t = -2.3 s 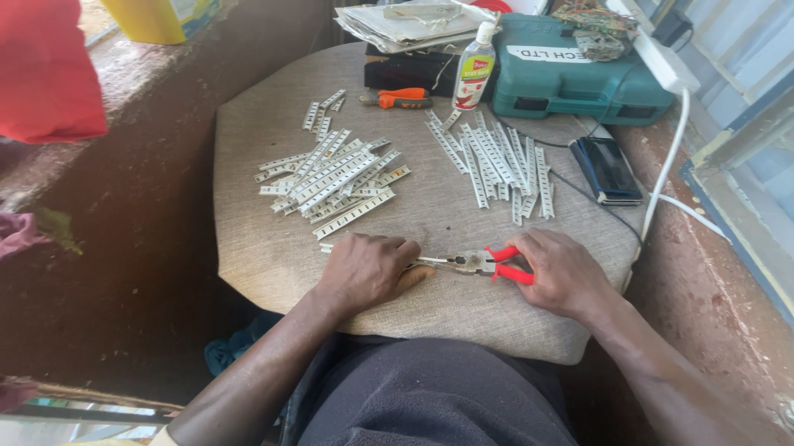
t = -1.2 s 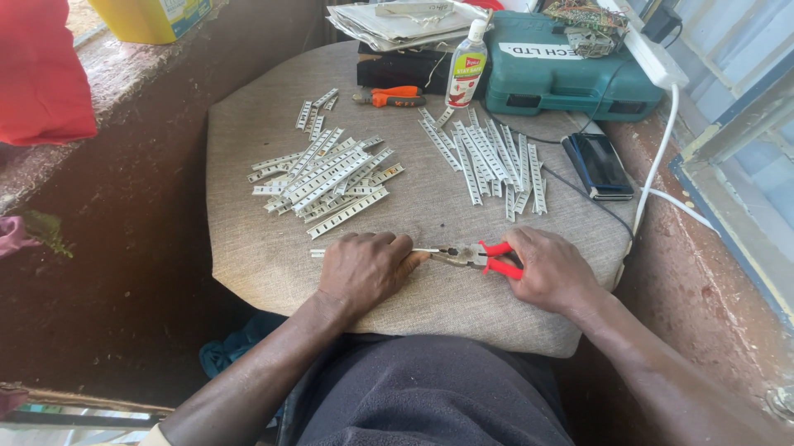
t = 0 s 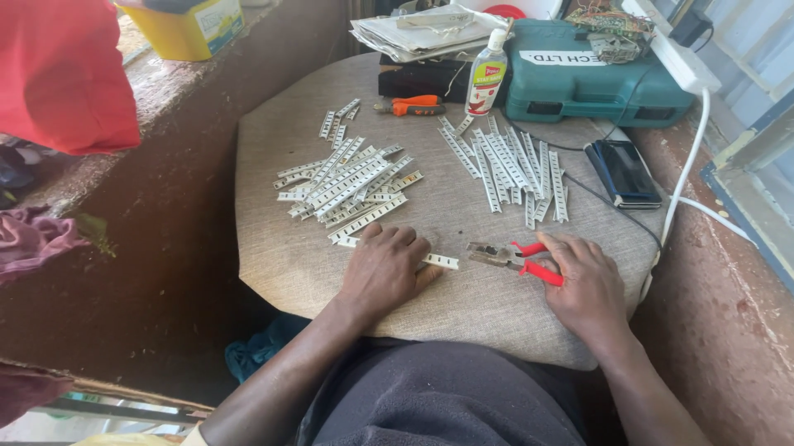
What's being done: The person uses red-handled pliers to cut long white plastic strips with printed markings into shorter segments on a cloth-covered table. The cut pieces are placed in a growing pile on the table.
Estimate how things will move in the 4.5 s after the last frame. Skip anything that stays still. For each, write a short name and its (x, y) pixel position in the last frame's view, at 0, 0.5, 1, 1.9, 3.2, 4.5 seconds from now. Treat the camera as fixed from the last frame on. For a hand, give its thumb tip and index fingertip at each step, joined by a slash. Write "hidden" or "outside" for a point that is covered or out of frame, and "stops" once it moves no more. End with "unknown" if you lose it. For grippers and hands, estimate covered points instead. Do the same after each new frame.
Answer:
red-handled pliers: (511, 258) (514, 260) (516, 259) (498, 283) (505, 273) (506, 265)
white slotted plastic strip: (397, 251) (389, 219) (384, 218) (363, 231) (413, 232) (412, 243)
left hand: (445, 266)/(419, 258) (373, 181)/(404, 183) (364, 176)/(381, 163) (299, 184)/(346, 201) (343, 189)/(352, 177) (422, 253)/(405, 239)
right hand: (544, 263)/(539, 235) (545, 265)/(544, 241) (547, 266)/(554, 246) (501, 305)/(505, 321) (524, 300)/(545, 297) (531, 286)/(538, 254)

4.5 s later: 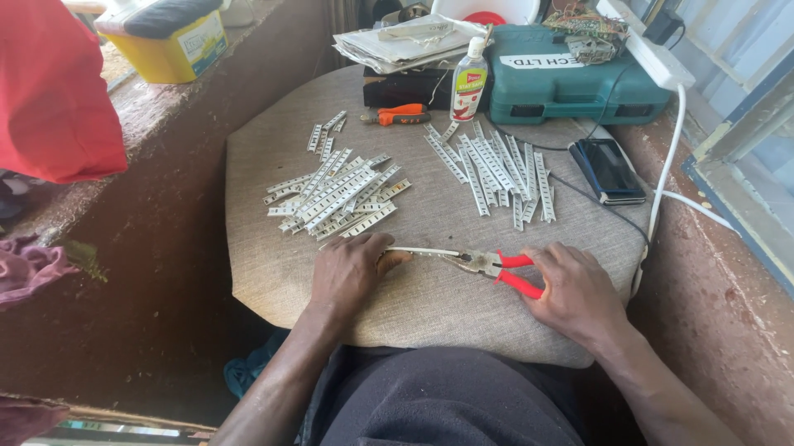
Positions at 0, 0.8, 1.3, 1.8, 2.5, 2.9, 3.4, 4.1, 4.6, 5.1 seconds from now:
red-handled pliers: (493, 265) (502, 273) (500, 263) (542, 249) (563, 248) (557, 252) (563, 253) (541, 265) (494, 253) (487, 252)
white slotted plastic strip: (397, 249) (402, 263) (325, 196) stops
white slotted plastic strip: hidden hidden hidden hidden (480, 171) (471, 168) (421, 252) (415, 260) (378, 247) (379, 249)
left hand: (406, 259)/(390, 246) (418, 276)/(394, 263) (338, 198)/(326, 198) (433, 201)/(445, 197) (500, 206)/(472, 193) (458, 204)/(446, 199) (391, 266)/(387, 258) (436, 267)/(431, 263) (393, 253)/(415, 246) (398, 253)/(416, 247)
right hand: (518, 285)/(523, 252) (522, 290)/(523, 253) (529, 289)/(523, 248) (541, 269)/(565, 240) (553, 266)/(579, 245) (550, 266)/(575, 244) (550, 271)/(597, 267) (525, 280)/(545, 287) (515, 279)/(530, 252) (501, 273)/(516, 246)

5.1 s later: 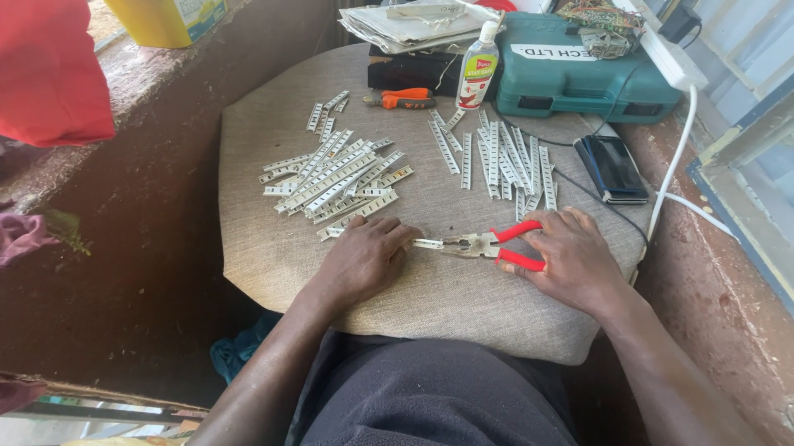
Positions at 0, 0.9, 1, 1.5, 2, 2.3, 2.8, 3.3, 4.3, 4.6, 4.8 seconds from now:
white slotted plastic strip: (382, 237) (384, 244) (384, 244) (386, 248) (384, 249) (384, 250) (381, 252) stops
left hand: (401, 242)/(419, 236) (423, 246)/(412, 247) (427, 250)/(410, 251) (446, 259)/(402, 257) (444, 254)/(401, 259) (445, 254)/(402, 259) (451, 261)/(400, 260) (450, 265)/(399, 263) (444, 260)/(408, 257) (439, 259)/(403, 257) (444, 264)/(410, 259)
right hand: (502, 267)/(518, 241) (509, 265)/(532, 253) (509, 268)/(528, 244) (498, 269)/(517, 239) (504, 259)/(515, 245) (507, 257)/(517, 243) (516, 256)/(512, 227) (519, 254)/(518, 219) (494, 267)/(511, 246) (500, 276)/(515, 254) (496, 269)/(511, 233)

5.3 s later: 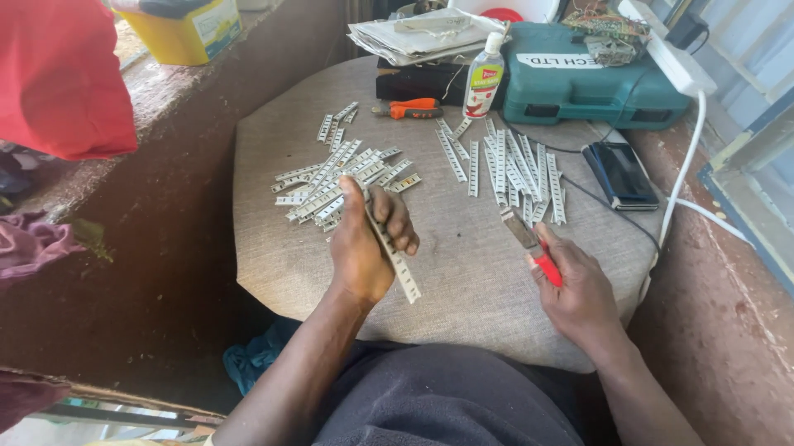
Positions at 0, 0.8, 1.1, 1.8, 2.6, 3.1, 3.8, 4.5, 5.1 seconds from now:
red-handled pliers: (533, 248) (495, 281) (494, 281) (511, 271) (516, 268) (518, 263) (516, 267) (521, 260) (495, 266)
white slotted plastic strip: (390, 245) (382, 227) (385, 228) (424, 239) (423, 242) (432, 249) (411, 247) (423, 253) (394, 262)
left hand: (340, 181)/(382, 214) (338, 197)/(363, 205) (344, 203)/(373, 213) (400, 222)/(415, 221) (385, 221)/(404, 207) (428, 262)/(411, 246) (423, 255)/(405, 246) (411, 261)/(400, 257) (426, 274)/(434, 263)
right hand: (531, 261)/(538, 226) (508, 307)/(504, 296) (507, 305)/(502, 280) (535, 294)/(534, 247) (541, 287)/(534, 252) (539, 270)/(546, 247) (540, 288)/(540, 261) (558, 265)/(551, 233) (520, 268)/(526, 245)

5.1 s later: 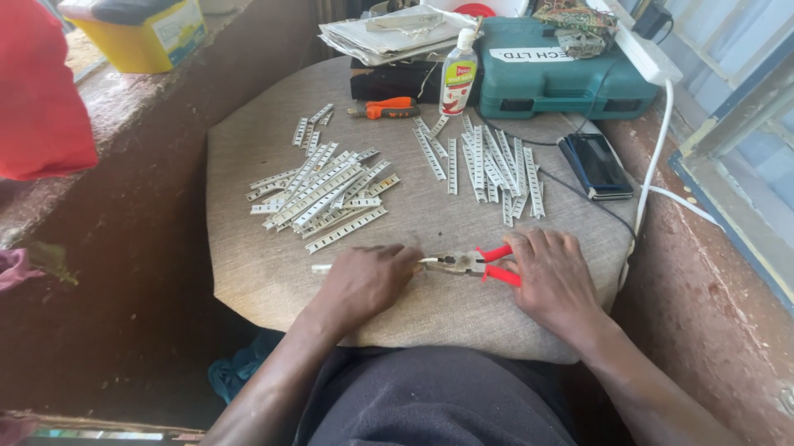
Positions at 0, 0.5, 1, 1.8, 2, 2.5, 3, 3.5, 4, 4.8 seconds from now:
red-handled pliers: (476, 263) (475, 261) (473, 268) (486, 259) (487, 262) (480, 264) (489, 266) (496, 256) (495, 268) (482, 268)
left hand: (407, 274)/(415, 263) (402, 267)/(413, 260) (403, 275)/(420, 260) (395, 272)/(397, 248) (395, 268)/(390, 259) (400, 263)/(375, 264) (407, 270)/(389, 255) (404, 266)/(389, 246) (404, 271)/(385, 253) (407, 271)/(389, 257)
right hand: (501, 263)/(506, 240) (501, 262)/(502, 242) (494, 266)/(495, 253) (505, 255)/(507, 245) (505, 259)/(511, 247) (510, 271)/(515, 262) (515, 271)/(520, 241) (520, 268)/(520, 235) (537, 284)/(515, 284) (515, 280)/(503, 263)

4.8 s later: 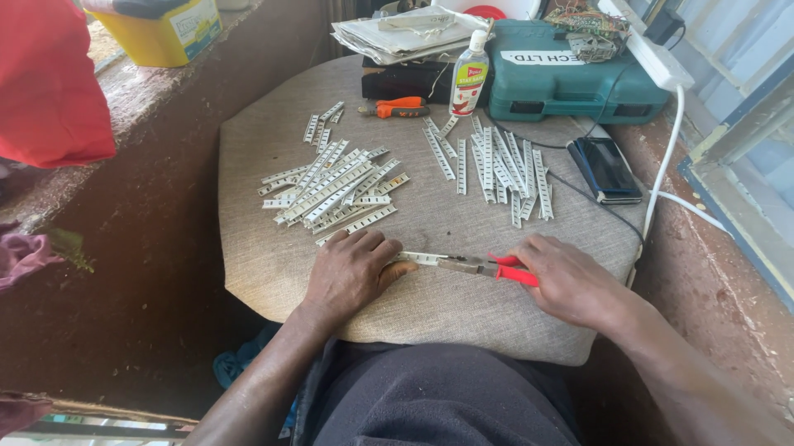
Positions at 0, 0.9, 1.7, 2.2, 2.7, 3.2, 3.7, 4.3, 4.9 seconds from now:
white slotted plastic strip: (387, 253) (392, 244) (395, 254) (399, 253) (394, 269) (393, 277) (398, 276) (396, 263) (397, 259)
left hand: (415, 267)/(397, 253) (437, 248)/(391, 258) (435, 267)/(395, 266) (428, 272)/(405, 258) (433, 284)/(412, 276) (437, 288)/(414, 285) (429, 305)/(422, 279) (408, 270)/(384, 263) (422, 271)/(379, 260)
right hand: (523, 279)/(510, 263) (507, 274)/(517, 261) (502, 286)/(508, 257) (506, 284)/(514, 267) (507, 286)/(511, 268) (509, 286)/(512, 275) (510, 293)/(514, 271) (513, 294)/(519, 269) (517, 300)/(527, 274)

